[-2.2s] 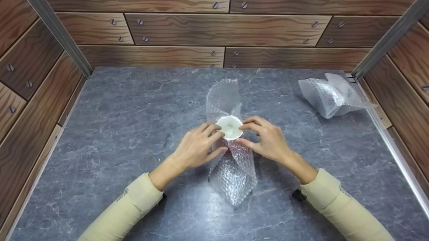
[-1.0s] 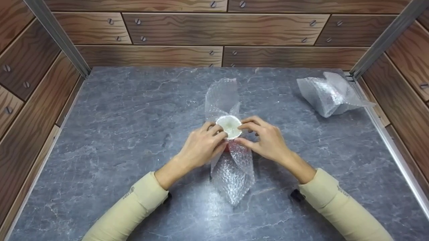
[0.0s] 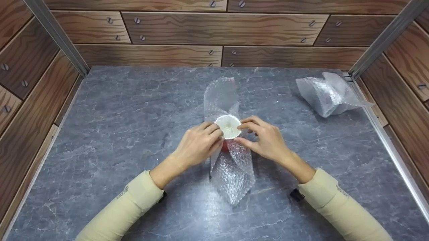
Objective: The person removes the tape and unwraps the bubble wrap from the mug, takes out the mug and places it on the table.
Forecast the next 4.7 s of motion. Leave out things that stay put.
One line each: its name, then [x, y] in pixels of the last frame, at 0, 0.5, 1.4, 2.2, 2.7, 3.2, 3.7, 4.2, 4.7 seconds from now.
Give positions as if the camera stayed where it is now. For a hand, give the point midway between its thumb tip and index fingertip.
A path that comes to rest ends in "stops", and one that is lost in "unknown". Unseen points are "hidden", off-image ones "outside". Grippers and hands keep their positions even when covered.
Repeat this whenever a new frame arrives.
clear bubble wrap sheet: [230, 151] [230, 151] [226, 152] [222, 151] [220, 150] stops
left hand: [228, 140] [224, 140] [211, 143] [203, 136] [195, 129] [188, 129] [184, 136] [185, 143] [183, 146]

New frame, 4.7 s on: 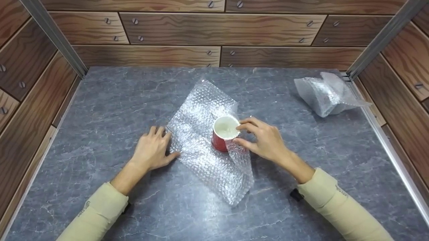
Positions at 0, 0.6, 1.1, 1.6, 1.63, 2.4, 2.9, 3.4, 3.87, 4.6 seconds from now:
left hand: [182, 147] [182, 149] [192, 144] [211, 139] [212, 139] [226, 136] stops
right hand: [241, 139] [241, 139] [240, 139] [241, 139] [241, 139] [241, 138] [240, 138] [241, 139] [239, 141] [230, 147]

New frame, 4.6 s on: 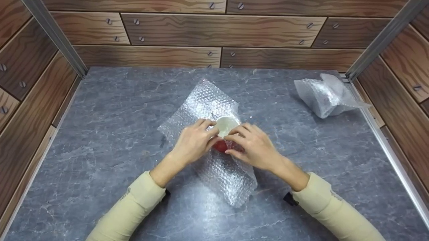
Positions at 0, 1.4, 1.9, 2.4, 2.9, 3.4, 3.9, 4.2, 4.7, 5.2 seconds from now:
clear bubble wrap sheet: [219, 151] [219, 151] [220, 152] [221, 151] [222, 150] [222, 150] [223, 148] stops
right hand: [231, 148] [241, 144] [246, 143] [253, 143] [262, 140] [273, 140] [282, 142] [286, 142] [285, 147] [281, 152]

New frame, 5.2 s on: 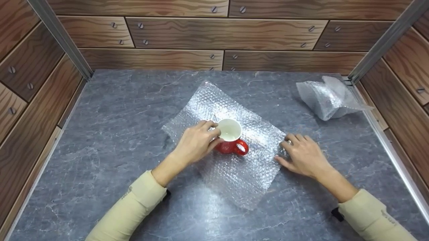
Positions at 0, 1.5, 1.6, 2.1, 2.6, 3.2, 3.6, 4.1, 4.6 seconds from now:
left hand: [228, 141] [228, 141] [228, 141] [228, 141] [228, 141] [228, 140] [228, 140] [224, 137] [215, 146]
right hand: [283, 154] [278, 152] [277, 150] [262, 147] [251, 146] stops

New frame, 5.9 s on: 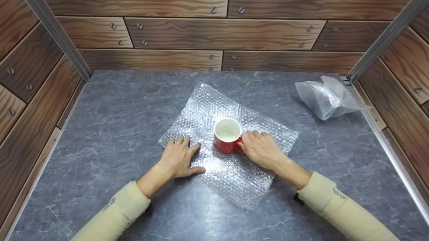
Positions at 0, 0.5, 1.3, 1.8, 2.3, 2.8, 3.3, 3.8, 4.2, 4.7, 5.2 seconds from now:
red mug with white interior: [228, 136] [229, 137] [249, 135] [268, 132] [286, 131] [306, 131] [318, 135] [328, 138] [331, 139] [333, 141] [340, 143]
right hand: [249, 146] [253, 147] [272, 147] [291, 144] [308, 143] [327, 143] [341, 147] [351, 148] [355, 150] stops

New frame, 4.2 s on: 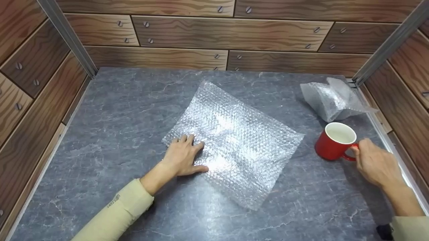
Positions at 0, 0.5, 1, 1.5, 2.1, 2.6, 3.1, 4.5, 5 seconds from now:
red mug with white interior: [336, 141] [338, 143] [345, 146] stops
clear bubble wrap sheet: [231, 141] [230, 141] [231, 141] [230, 141] [230, 142] [229, 142] [228, 143] [221, 138] [217, 133]
left hand: [213, 158] [213, 158] [213, 158] [212, 158] [212, 158] [211, 158] [211, 157] [205, 150] [216, 158]
right hand: [360, 153] [362, 156] [361, 156] [362, 152] [342, 144] [301, 147] [276, 154] [260, 165] [252, 162]

